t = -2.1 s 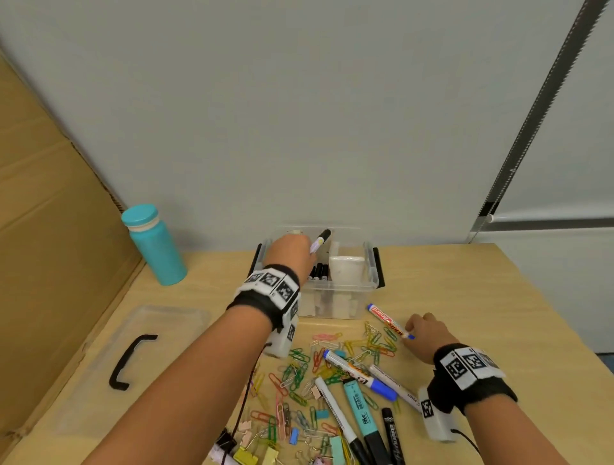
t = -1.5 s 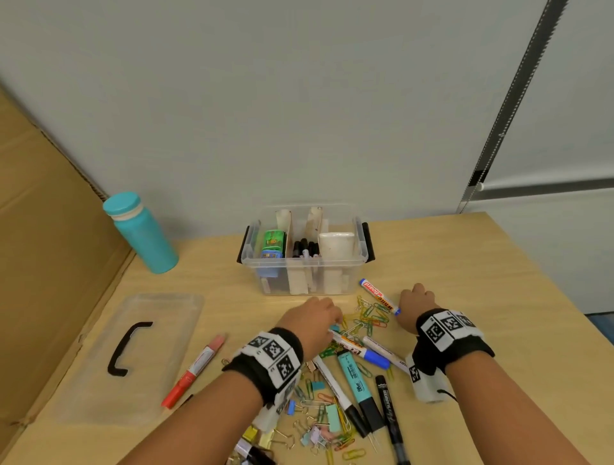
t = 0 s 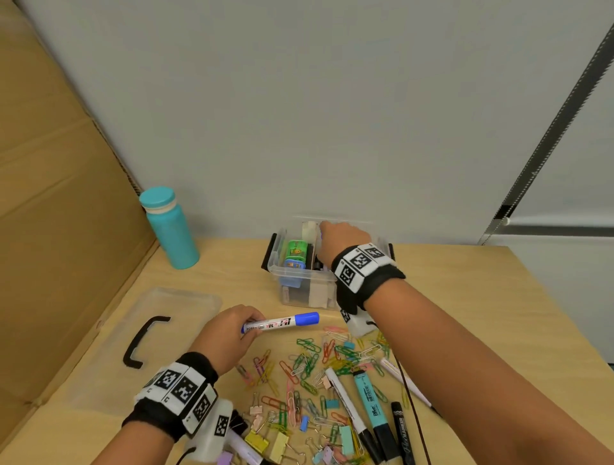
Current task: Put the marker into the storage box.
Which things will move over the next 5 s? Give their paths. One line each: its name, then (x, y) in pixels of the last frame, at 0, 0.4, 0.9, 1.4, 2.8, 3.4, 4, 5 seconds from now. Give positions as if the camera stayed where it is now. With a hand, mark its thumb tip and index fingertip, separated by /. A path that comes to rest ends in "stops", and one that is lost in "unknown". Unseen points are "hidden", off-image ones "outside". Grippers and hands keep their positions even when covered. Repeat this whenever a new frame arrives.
white marker with blue cap: (280, 322) (271, 323) (277, 279) hidden (350, 270) stops
white marker with black cap: (407, 383) (407, 383) (407, 383) hidden (413, 324) (323, 253) hidden hidden
slim white marker with black cap: (352, 412) (352, 412) (352, 412) (352, 412) (343, 387) (282, 340) (291, 272) hidden
left hand: (261, 326)/(267, 318) (252, 329)/(259, 320) (268, 303)/(275, 279) (332, 261)/(327, 259) (326, 361)/(335, 354) (261, 343)/(270, 335) (286, 295)/(289, 276) (321, 276)/(313, 273)
right hand: (327, 246)/(325, 233) (323, 250)/(327, 248) (384, 269)/(392, 253) (383, 275)/(392, 254) (397, 318)/(397, 280) (323, 247)/(324, 247) (377, 267)/(382, 245) (370, 280)/(379, 258)

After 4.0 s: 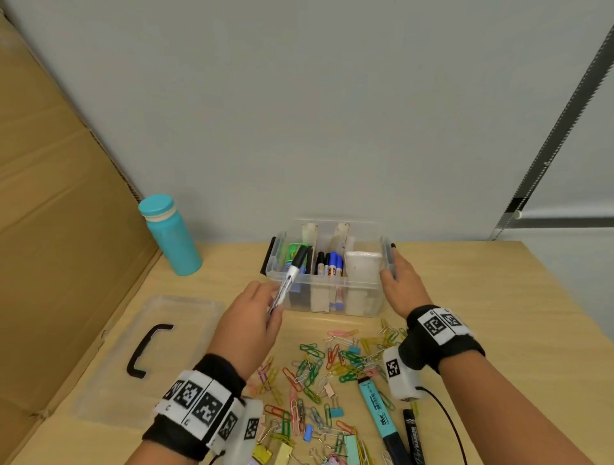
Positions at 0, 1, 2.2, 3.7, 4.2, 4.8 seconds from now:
teal highlighter: (381, 417) (381, 417) (339, 385) (305, 261) (315, 288) (309, 286)
black marker: (413, 437) (413, 437) (390, 332) (320, 282) stops
left hand: (284, 302)/(287, 281) (319, 281)/(312, 277) (323, 370)/(336, 352) (312, 272)/(298, 275) (313, 269)/(308, 286) (229, 430)/(243, 420)
right hand: (380, 268)/(385, 245) (372, 282)/(382, 259) (384, 311)/(383, 308) (364, 282)/(373, 258) (364, 282)/(374, 259) (305, 358)/(302, 353)

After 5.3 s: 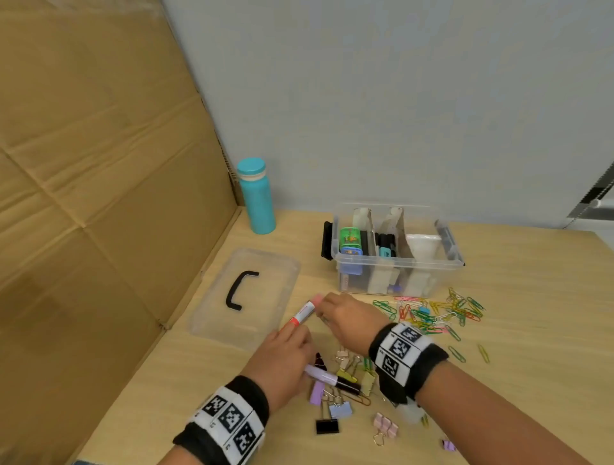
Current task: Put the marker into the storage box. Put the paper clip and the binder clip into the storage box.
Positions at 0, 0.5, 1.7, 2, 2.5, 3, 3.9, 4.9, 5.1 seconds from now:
red marker: (304, 313) (300, 318) (388, 233) (378, 245) stops
lavender marker with black cap: (332, 379) (277, 348) (318, 271) (318, 273) (360, 243) (342, 239) (380, 220) (392, 245) (392, 245)
slim white marker with black cap: (319, 361) (271, 356) (322, 256) (320, 258) (368, 263) (410, 225) (396, 247) stops
left hand: (312, 364)/(317, 349) (264, 359)/(265, 350) (311, 279)/(309, 277) (312, 281)/(310, 281) (362, 259)/(366, 257) (339, 260)/(349, 245) (377, 245)/(381, 210) (349, 289)/(355, 287) (336, 352)/(331, 335)
right hand: (330, 319)/(316, 311) (322, 306)/(315, 299) (389, 207)/(398, 197) (391, 218)/(386, 205) (364, 290)/(370, 266) (410, 227)/(414, 224) (445, 251)/(453, 232) (442, 258)/(448, 237) (409, 314)/(402, 312)

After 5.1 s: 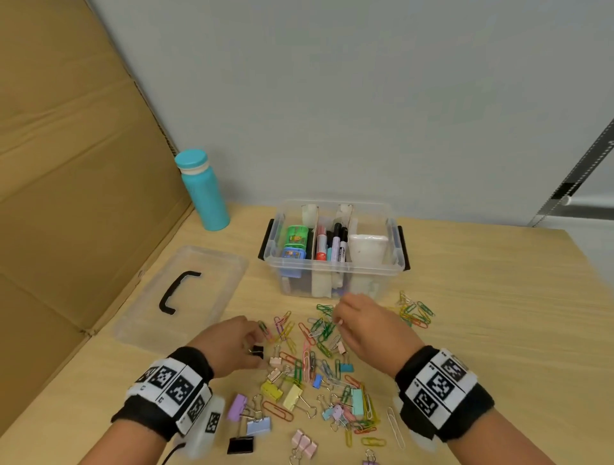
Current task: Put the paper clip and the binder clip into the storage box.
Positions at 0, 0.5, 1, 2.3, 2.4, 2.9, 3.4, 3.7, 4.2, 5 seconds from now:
small black binder clip: (256, 352) (254, 346) (263, 346) (267, 335) (274, 330) hidden hidden hidden hidden hidden
small pale pink binder clip: (341, 348) (343, 347) (368, 331) hidden hidden hidden hidden hidden hidden hidden
small turquoise binder clip: (369, 315) (369, 315) (369, 315) (369, 315) (369, 315) (369, 315) (369, 315) (369, 315) (371, 316) (380, 332)
left hand: (264, 361)/(263, 342) (261, 351)/(267, 332) (272, 351)/(280, 346) (287, 343)/(288, 337) (297, 336)/(298, 330) (374, 210)/(375, 208) (349, 224)/(358, 219) (304, 354)/(304, 349) (292, 403)/(305, 382) (294, 361)/(308, 357)
right hand: (339, 322)/(334, 320) (344, 349)/(338, 341) (369, 336)/(360, 329) (383, 215)/(379, 201) (392, 229)/(389, 216) (393, 258)/(389, 233) (394, 259)/(398, 232) (397, 298)/(398, 296) (371, 313)/(367, 311) (387, 333)/(381, 322)

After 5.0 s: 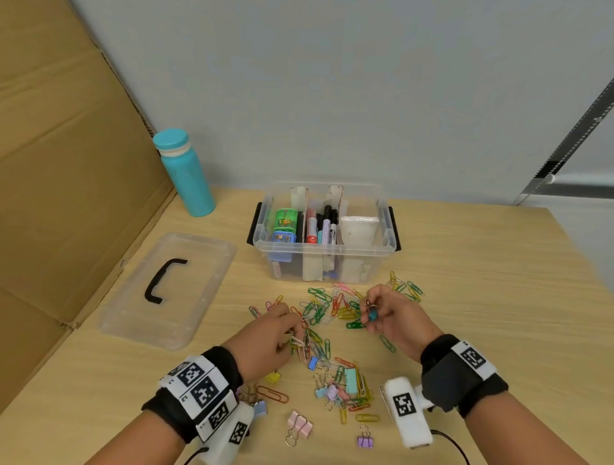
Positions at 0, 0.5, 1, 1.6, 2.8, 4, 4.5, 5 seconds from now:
small blue binder clip: (313, 362) (313, 364) (309, 351) (289, 319) hidden hidden hidden hidden
mint green binder clip: (351, 381) (351, 378) (364, 346) hidden hidden hidden hidden hidden
yellow binder clip: (273, 377) (273, 377) (273, 377) (273, 377) (273, 377) (273, 377) (263, 369) (257, 344)
small light blue binder clip: (320, 392) (320, 392) (320, 392) (320, 392) (320, 392) (320, 392) (324, 389) (373, 269)
left hand: (287, 346)/(301, 340) (315, 368)/(315, 355) (311, 355)/(310, 342) (295, 327)/(288, 315) (325, 203)/(328, 200) (255, 339)/(262, 333) (285, 380)/(263, 358) (260, 361)/(255, 340)
right hand: (379, 313)/(372, 303) (346, 393)/(346, 362) (354, 363)/(360, 342) (361, 192)/(366, 179) (384, 246)/(389, 222) (348, 349)/(338, 349) (309, 395)/(326, 381) (344, 274)/(353, 272)

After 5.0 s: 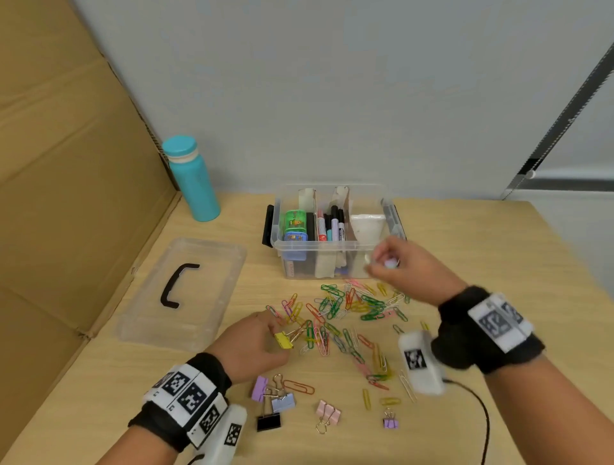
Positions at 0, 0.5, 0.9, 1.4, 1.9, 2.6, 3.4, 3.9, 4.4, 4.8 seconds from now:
yellow binder clip: (284, 339) (285, 325) (356, 215) hidden hidden hidden hidden hidden hidden hidden
large lilac binder clip: (259, 388) (259, 388) (259, 388) (259, 388) (259, 388) (259, 388) (259, 388) (253, 374) (252, 402) (264, 407)
periwinkle blue binder clip: (283, 403) (283, 403) (283, 403) (283, 403) (283, 403) (283, 403) (283, 403) (281, 384) (301, 374) (320, 354)
large orange paper clip: (299, 387) (299, 387) (299, 387) (299, 387) (299, 387) (299, 387) (298, 386) (301, 377) (303, 369) (304, 363)
left hand: (290, 355)/(279, 337) (292, 339)/(282, 320) (363, 225)/(353, 212) (371, 199)/(370, 177) (297, 335)/(300, 319) (337, 414)/(344, 399) (261, 363)/(270, 365) (262, 386)/(266, 364) (262, 408)/(279, 391) (273, 429)/(288, 402)
right hand: (364, 268)/(372, 266) (383, 195)/(373, 189) (391, 243)/(392, 220) (391, 244)/(392, 222) (382, 273)/(386, 253) (380, 423)/(384, 418) (292, 403)/(298, 382) (272, 392)/(284, 368) (293, 378)/(301, 370) (307, 358)/(317, 356)

